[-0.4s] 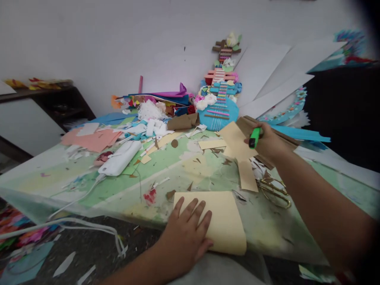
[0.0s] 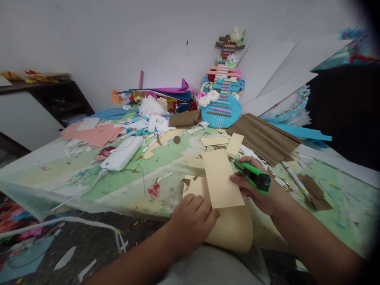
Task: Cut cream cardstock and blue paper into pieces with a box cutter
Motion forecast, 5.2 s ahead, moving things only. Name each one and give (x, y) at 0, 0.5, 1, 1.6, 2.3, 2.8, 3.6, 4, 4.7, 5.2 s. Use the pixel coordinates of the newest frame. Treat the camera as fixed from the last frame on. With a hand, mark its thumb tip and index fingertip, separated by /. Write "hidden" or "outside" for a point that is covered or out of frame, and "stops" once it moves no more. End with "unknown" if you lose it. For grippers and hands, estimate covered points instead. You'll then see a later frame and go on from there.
green box cutter: (253, 174) (256, 190) (252, 198) (224, 218) (221, 210) (221, 210) (207, 209) (209, 211) (209, 210) (217, 184)
large cream cardstock sheet: (220, 217) (214, 232) (215, 231) (214, 225) (215, 220) (215, 220) (212, 217) (213, 216) (214, 215) (217, 227)
cream cardstock rectangle: (221, 178) (216, 183) (215, 184) (202, 211) (198, 209) (196, 207) (193, 206) (193, 204) (194, 204) (198, 209)
left hand: (216, 215)/(212, 213) (200, 208)/(202, 194) (171, 173)/(168, 168) (203, 238)/(201, 210) (201, 240)/(201, 208) (197, 235)/(199, 205) (196, 238)/(199, 207) (198, 239)/(200, 208) (195, 220)/(199, 202) (195, 220)/(197, 207)
right hand: (232, 177)/(241, 164) (228, 186)/(236, 175) (227, 189)/(236, 178) (214, 212)/(218, 194) (214, 209)/(212, 190) (215, 207)/(212, 190) (205, 207)/(197, 192) (206, 206)/(197, 193) (204, 207)/(196, 191) (223, 185)/(210, 172)

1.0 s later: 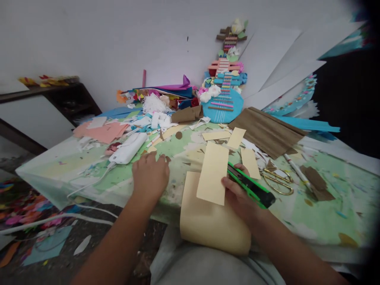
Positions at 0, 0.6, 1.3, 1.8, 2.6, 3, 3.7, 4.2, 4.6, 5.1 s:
green box cutter: (249, 185) (222, 205) (220, 198) (221, 198) (207, 197) (208, 199) (208, 198) (217, 175) stops
large cream cardstock sheet: (214, 215) (213, 211) (214, 206) (214, 206) (212, 204) (212, 203) (213, 202) (216, 213) (216, 220) (215, 223)
cream cardstock rectangle: (213, 173) (201, 197) (198, 196) (196, 195) (193, 194) (194, 192) (194, 192) (198, 197) stops
left hand: (173, 164)/(170, 160) (202, 222)/(202, 198) (201, 223)/(201, 196) (197, 219)/(199, 194) (196, 222)/(200, 196) (198, 223)/(200, 196) (196, 207)/(200, 191) (196, 206)/(198, 196) stops
right hand: (225, 178)/(235, 168) (213, 199)/(217, 183) (214, 197)/(212, 180) (215, 196)/(212, 180) (206, 195)/(197, 182) (206, 194)/(197, 183) (204, 195)/(196, 181) (223, 176)/(210, 163) stops

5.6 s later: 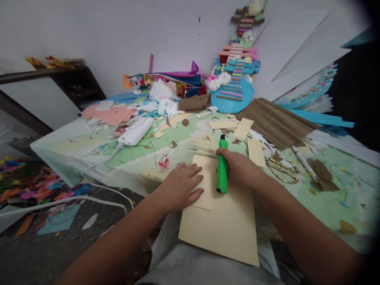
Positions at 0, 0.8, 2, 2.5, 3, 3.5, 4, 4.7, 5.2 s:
green box cutter: (223, 165) (225, 153) hidden (255, 135) (245, 141) (244, 138) (250, 134) stops
large cream cardstock sheet: (220, 207) (220, 202) (214, 176) (214, 176) (214, 172) (215, 169) stops
cream cardstock rectangle: (203, 182) (203, 177) (201, 158) (204, 159) (203, 158) stops
left hand: (202, 190)/(203, 182) (201, 184)/(203, 176) (204, 164)/(205, 152) (204, 164)/(206, 151) (205, 164)/(206, 152) (205, 164)/(207, 153) (205, 164)/(206, 152) (204, 163)/(205, 151) (203, 163)/(203, 151)
right hand: (228, 167)/(215, 154) (223, 157)/(218, 143) unknown

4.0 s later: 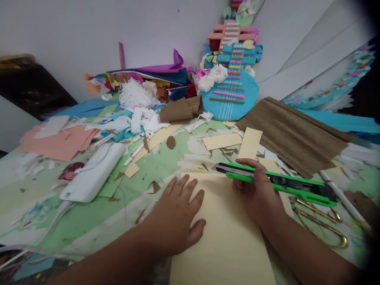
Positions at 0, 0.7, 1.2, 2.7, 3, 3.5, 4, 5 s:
green box cutter: (276, 183) (272, 183) (271, 184) (239, 203) (237, 209) (240, 220) (249, 228) outside
large cream cardstock sheet: (220, 231) (219, 229) (219, 230) (221, 245) (221, 246) (222, 246) (223, 244) (221, 242)
cream cardstock rectangle: (199, 206) (197, 203) (197, 204) (197, 216) (196, 216) (196, 215) (196, 213) (195, 217)
left hand: (204, 222)/(203, 194) (202, 218)/(201, 191) (199, 218)/(199, 191) (204, 213)/(207, 181) stops
right hand: (258, 164)/(239, 162) (248, 166)/(236, 161) (244, 169)/(235, 164) (215, 190)/(217, 186) (212, 195)/(218, 195) (212, 204)/(223, 205) (214, 210)/(223, 211) (216, 248)/(228, 258)

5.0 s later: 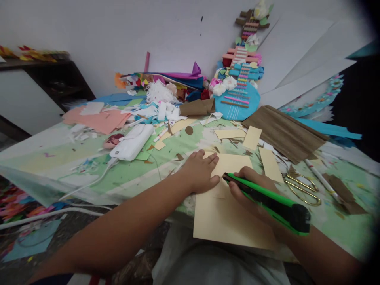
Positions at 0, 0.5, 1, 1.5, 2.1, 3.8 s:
green box cutter: (264, 199) (271, 221) (272, 246) (275, 259) (235, 153) (303, 164)
cream cardstock rectangle: (213, 176) (213, 175) (213, 174) (212, 174) (209, 170) (155, 164)
right hand: (233, 183)/(241, 187) (233, 194)/(239, 196) (237, 210)/(245, 215) (238, 216)/(242, 217) (218, 157)/(221, 142) (261, 156)/(254, 157)

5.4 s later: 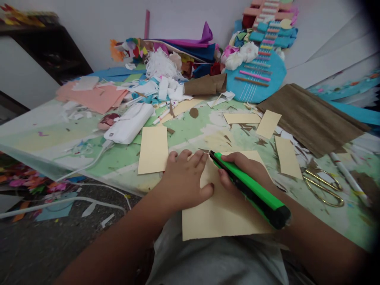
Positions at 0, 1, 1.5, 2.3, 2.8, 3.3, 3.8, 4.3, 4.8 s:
green box cutter: (249, 188) (269, 221) (266, 227) (271, 173) (227, 158) (239, 147) (252, 136) hidden hidden
large cream cardstock sheet: (226, 194) (227, 192) (227, 192) (232, 194) (235, 199) (235, 200) (238, 207) (236, 209) (226, 191)
cream cardstock rectangle: hidden hidden hidden hidden (241, 163) (243, 160) (245, 157) (261, 141) (277, 124)
left hand: (212, 184)/(209, 156) (222, 193)/(206, 155) (221, 192)/(208, 155) (220, 193)/(207, 155) (222, 196)/(210, 156) (223, 196)/(212, 157) (224, 200)/(212, 157) (223, 200)/(212, 158) (214, 181)/(197, 170)
right hand: (222, 172)/(221, 162) (232, 198)/(236, 198) (233, 210)/(228, 204) (238, 164)/(239, 149) (219, 162)/(214, 147) unknown

